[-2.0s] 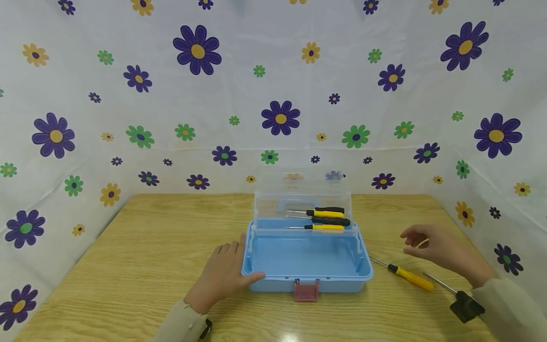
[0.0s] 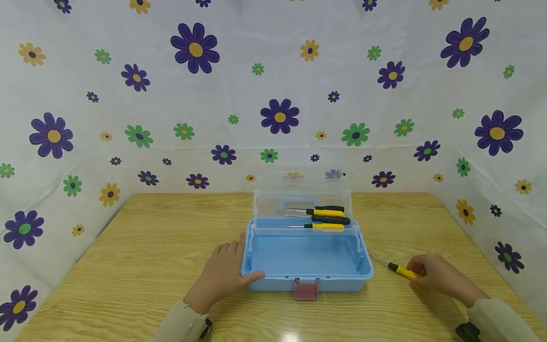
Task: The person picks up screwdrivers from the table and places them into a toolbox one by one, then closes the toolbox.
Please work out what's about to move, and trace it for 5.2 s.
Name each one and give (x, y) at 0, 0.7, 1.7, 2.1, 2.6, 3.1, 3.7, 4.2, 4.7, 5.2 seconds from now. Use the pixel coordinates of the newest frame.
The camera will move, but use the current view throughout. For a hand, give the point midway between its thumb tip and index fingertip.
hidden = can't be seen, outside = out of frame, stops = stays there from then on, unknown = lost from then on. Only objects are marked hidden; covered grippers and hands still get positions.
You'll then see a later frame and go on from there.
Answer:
yellow-handled screwdriver: (403, 272) (403, 271) (406, 262) (410, 247) (405, 231) (397, 217) (372, 203) (341, 199) (318, 200) (302, 205)
right hand: (392, 271) (396, 273) (401, 262) (404, 249) (399, 235) (390, 221) (368, 206) (339, 200) (318, 199) (301, 204)

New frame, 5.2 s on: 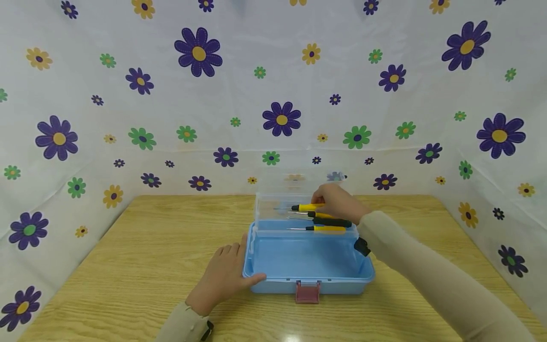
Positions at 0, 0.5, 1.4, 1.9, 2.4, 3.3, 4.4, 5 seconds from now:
yellow-handled screwdriver: (303, 207) (294, 209) (289, 213) stops
right hand: (303, 206) (293, 209) (289, 211) (290, 211) (291, 211) (334, 202) (396, 221) (427, 257)

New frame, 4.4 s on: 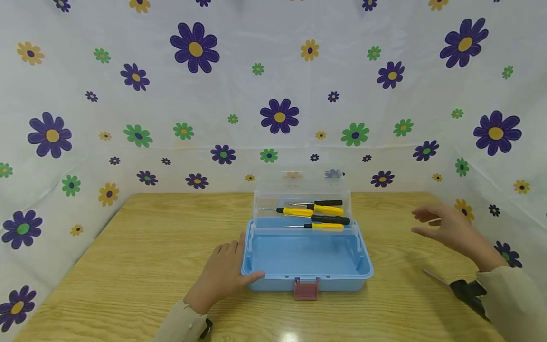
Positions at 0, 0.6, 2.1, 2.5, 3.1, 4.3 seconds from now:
black-handled screwdriver: (459, 294) (459, 294) (461, 294) hidden hidden (437, 246)
right hand: (394, 218) (424, 253) (443, 292) unknown

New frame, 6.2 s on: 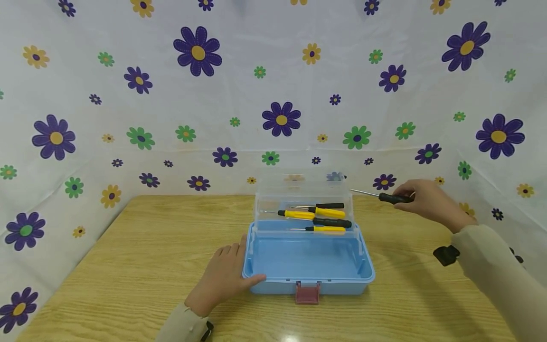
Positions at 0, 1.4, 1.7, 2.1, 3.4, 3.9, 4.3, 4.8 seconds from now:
black-handled screwdriver: (384, 198) (312, 207) (304, 209) (296, 212) (291, 220) stops
right hand: (377, 201) (308, 208) (300, 210) (293, 213) (288, 220) (290, 218) (294, 216) (300, 215)

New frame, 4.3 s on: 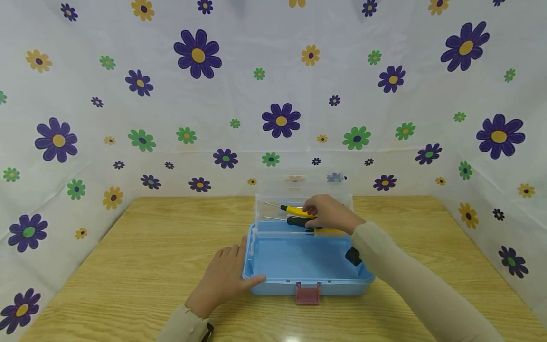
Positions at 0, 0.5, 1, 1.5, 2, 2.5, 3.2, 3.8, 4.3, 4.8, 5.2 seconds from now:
right hand: (294, 217) (300, 216) (308, 211) (328, 195) (344, 192) (346, 197) (338, 201) stops

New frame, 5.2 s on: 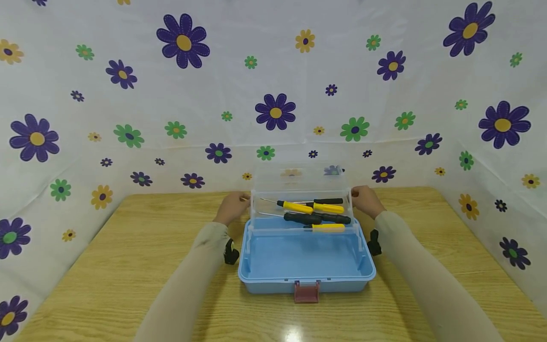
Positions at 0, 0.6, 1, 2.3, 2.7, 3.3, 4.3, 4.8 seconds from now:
blue toolbox with clear lid: (305, 244) (305, 244) (305, 245) (305, 245) (305, 245) (305, 243) (305, 236) (305, 230)
left hand: (245, 198) (245, 196) (246, 195) (245, 195) (245, 193) (243, 188) (243, 179) (242, 176)
right hand: (334, 195) (331, 195) (332, 193) (330, 193) (332, 191) (333, 185) (335, 175) (336, 170)

